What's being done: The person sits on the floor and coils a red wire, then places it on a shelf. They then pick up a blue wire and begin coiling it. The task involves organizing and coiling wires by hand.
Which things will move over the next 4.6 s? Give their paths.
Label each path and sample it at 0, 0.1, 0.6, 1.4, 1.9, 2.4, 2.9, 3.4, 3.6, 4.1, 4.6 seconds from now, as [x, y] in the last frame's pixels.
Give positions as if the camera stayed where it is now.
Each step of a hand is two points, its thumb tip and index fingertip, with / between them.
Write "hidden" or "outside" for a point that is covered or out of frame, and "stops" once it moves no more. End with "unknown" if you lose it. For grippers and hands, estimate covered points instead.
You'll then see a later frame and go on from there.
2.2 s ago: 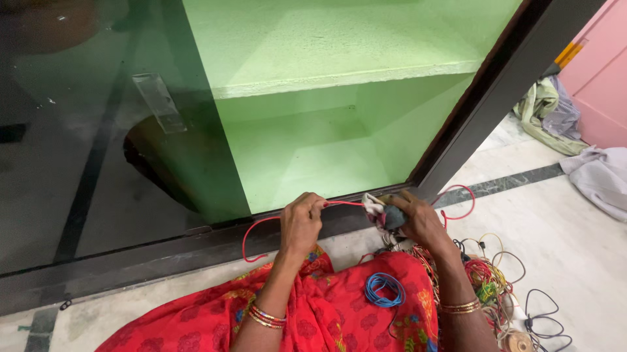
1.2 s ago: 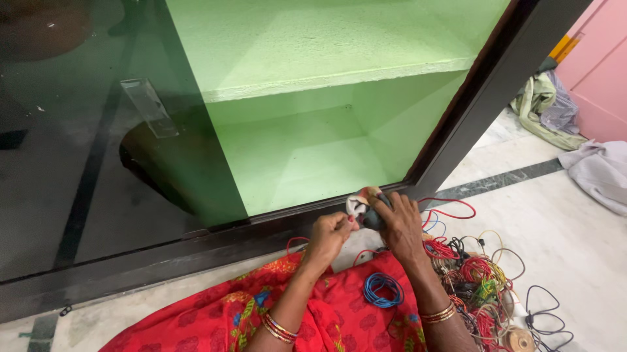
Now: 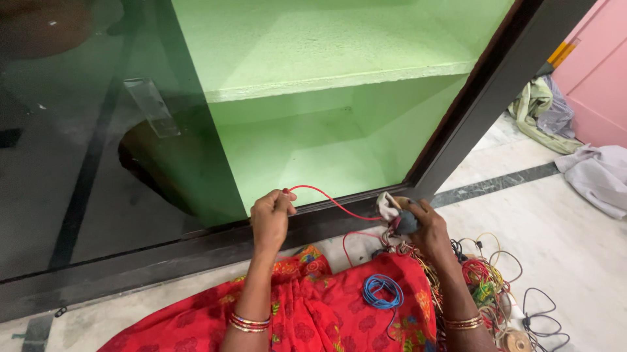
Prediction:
red wire: [321, 193] [326, 193] [292, 212] [313, 202] [320, 169] [337, 146] [292, 173] [301, 179] [301, 183] [295, 177] [292, 206]
grey, white and pink rag: [396, 215] [396, 213] [365, 218] [369, 250] [398, 232] [384, 221] [371, 210] [392, 214] [407, 215] [385, 209] [371, 204]
left hand: [286, 191]/[292, 199] [292, 196]/[294, 192] [350, 217]/[352, 215] [288, 196]/[297, 199] [301, 188]/[289, 171] [349, 206]/[356, 185] [343, 196]/[338, 197] [290, 178]/[290, 181] [290, 185]/[287, 186] [364, 217]/[363, 207] [349, 205]/[350, 204]
right hand: [403, 225]/[402, 203] [403, 223]/[401, 200] [372, 231]/[367, 207] [382, 263]/[370, 238] [410, 248]/[400, 224] [395, 238]/[388, 217] [383, 226]/[369, 198] [403, 229]/[395, 211] [420, 230]/[412, 204] [395, 225]/[384, 199] [373, 226]/[370, 200]

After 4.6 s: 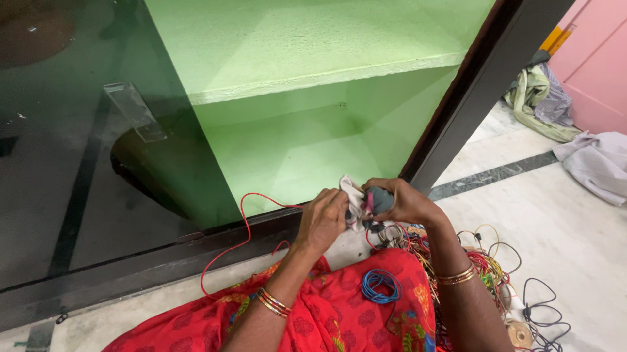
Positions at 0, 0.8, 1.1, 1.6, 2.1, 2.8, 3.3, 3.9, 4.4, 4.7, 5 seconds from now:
red wire: [284, 206] [314, 192] [296, 183] [297, 186] [296, 183] [300, 186] [302, 190] [310, 197] [302, 196] [291, 178] [294, 183]
grey, white and pink rag: [364, 201] [378, 211] [371, 213] [382, 192] [449, 180] [362, 230] [354, 223] [421, 221] [463, 227] [465, 230] [415, 219]
left hand: [342, 204]/[343, 202] [306, 191]/[307, 192] [340, 214]/[339, 209] [349, 218]/[348, 219] [339, 223]/[340, 225] [338, 217]/[334, 221] [327, 205]/[327, 210] [300, 194]/[305, 204] [293, 193]/[298, 203] [276, 189]/[282, 199] [284, 190]/[290, 200]
right hand: [368, 223]/[364, 197] [389, 224]/[381, 198] [385, 216]/[376, 199] [401, 208]/[393, 187] [463, 178]/[461, 172] [372, 228]/[358, 199] [365, 216]/[364, 200] [431, 229]/[429, 215] [473, 238]/[467, 215] [465, 228]/[470, 213] [422, 218]/[422, 203]

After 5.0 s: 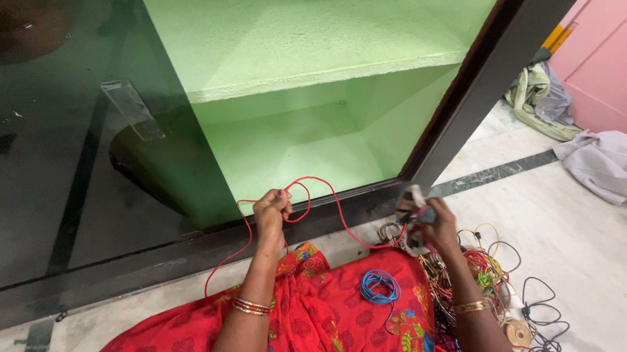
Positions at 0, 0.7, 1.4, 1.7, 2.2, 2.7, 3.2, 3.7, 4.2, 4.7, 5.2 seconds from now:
red wire: [294, 182] [292, 182] [307, 180] [314, 192] [301, 184] [306, 196] [294, 184] [291, 181] [315, 188] [328, 212] [314, 200]
grey, white and pink rag: [414, 218] [367, 227] [355, 248] stops
left hand: [284, 189]/[290, 199] [285, 189]/[290, 196] [335, 207]/[326, 194] [351, 212]/[350, 186] [357, 219]/[361, 230] [333, 208]/[360, 205] [286, 187]/[305, 168] [315, 193]/[302, 158] [317, 193]/[328, 176] [325, 207]/[353, 209] [307, 191]/[335, 187]
right hand: [421, 217]/[421, 202] [381, 233]/[377, 206] [386, 233]/[379, 227] [375, 223]/[372, 228] [367, 222]/[371, 214] [360, 194]/[356, 197] [327, 221]/[320, 204] [322, 241]/[320, 239] [360, 197]/[355, 196] [349, 188]/[344, 188] [329, 197]/[319, 192]

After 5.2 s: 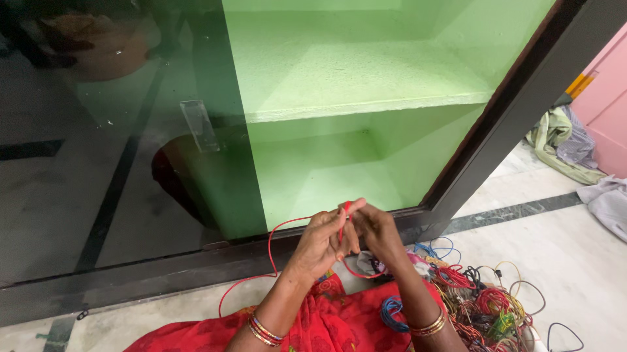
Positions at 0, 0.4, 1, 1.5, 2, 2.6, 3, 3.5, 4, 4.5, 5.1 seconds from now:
red wire: [344, 217] [315, 205] [326, 201] [335, 205] [357, 231] [355, 236] [331, 216] [329, 216] [340, 206] [352, 220] [355, 240]
left hand: [341, 207]/[365, 206] [305, 193]/[322, 181] [334, 203]/[330, 183] [353, 225]/[349, 192] [365, 237]/[358, 243] [352, 229]/[379, 233] [325, 203]/[345, 197] [325, 200]/[328, 186] [355, 223]/[348, 190] [368, 237]/[365, 222] [356, 231]/[380, 250]
right hand: [356, 216]/[347, 210] [350, 229]/[336, 222] [340, 264]/[336, 264] [371, 275]/[366, 272] [396, 233]/[394, 225] [374, 219]/[360, 215] [340, 240]/[333, 237] [350, 262]/[340, 263] [370, 273]/[355, 271] [379, 244]/[380, 237] [369, 225]/[364, 226]

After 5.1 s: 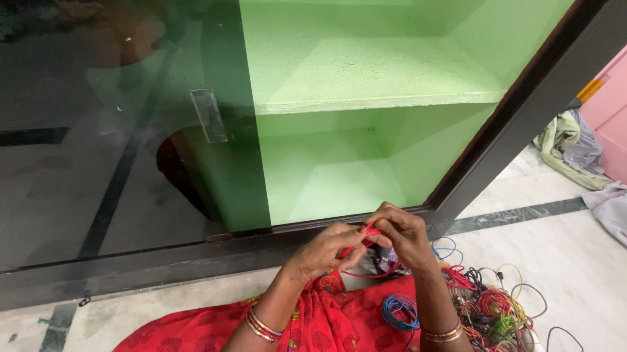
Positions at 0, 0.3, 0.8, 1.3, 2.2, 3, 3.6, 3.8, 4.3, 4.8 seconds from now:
red wire: [361, 238] [349, 219] [323, 209] [327, 200] [351, 237] [315, 163] [331, 178] [342, 188] [353, 199] [336, 194]
left hand: [363, 229]/[386, 248] [337, 203]/[371, 213] [316, 191]/[329, 182] [339, 205]/[337, 184] [358, 227]/[372, 244] [320, 167]/[323, 148] [345, 196]/[346, 170] [354, 200]/[357, 187] [353, 194]/[374, 212] [327, 182]/[356, 183]
right hand: [375, 223]/[369, 224] [364, 225]/[354, 216] [342, 253]/[330, 240] [360, 273]/[350, 265] [371, 218]/[365, 219] [323, 219]/[311, 214] [354, 213]/[356, 207] [376, 211]/[367, 208] [373, 182]/[368, 179] [339, 206]/[331, 197]

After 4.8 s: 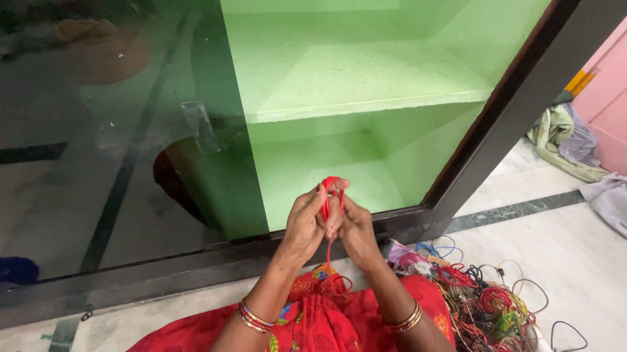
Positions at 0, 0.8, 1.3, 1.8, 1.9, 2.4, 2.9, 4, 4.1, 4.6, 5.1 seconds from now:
red wire: [329, 197] [325, 193] [348, 231] [349, 225] [348, 223] [315, 206] [324, 208] [352, 236] [353, 237] [351, 231] [355, 236]
left hand: [318, 185]/[347, 185] [332, 195]/[340, 190] [350, 215]/[349, 235] [344, 210]/[367, 229] [339, 207]/[363, 222] [308, 190]/[330, 186] [329, 199]/[338, 198] [353, 222]/[360, 241] [353, 223]/[359, 236] [343, 212]/[342, 224] [346, 216]/[350, 233]
right hand: [333, 209]/[325, 200] [348, 243]/[348, 239] [373, 224]/[358, 220] [357, 205]/[352, 208] [351, 208]/[348, 206] [332, 240]/[320, 236] [352, 256]/[352, 250] [366, 223]/[355, 221] [366, 223]/[356, 220] [371, 230]/[366, 228] [388, 220]/[385, 220]

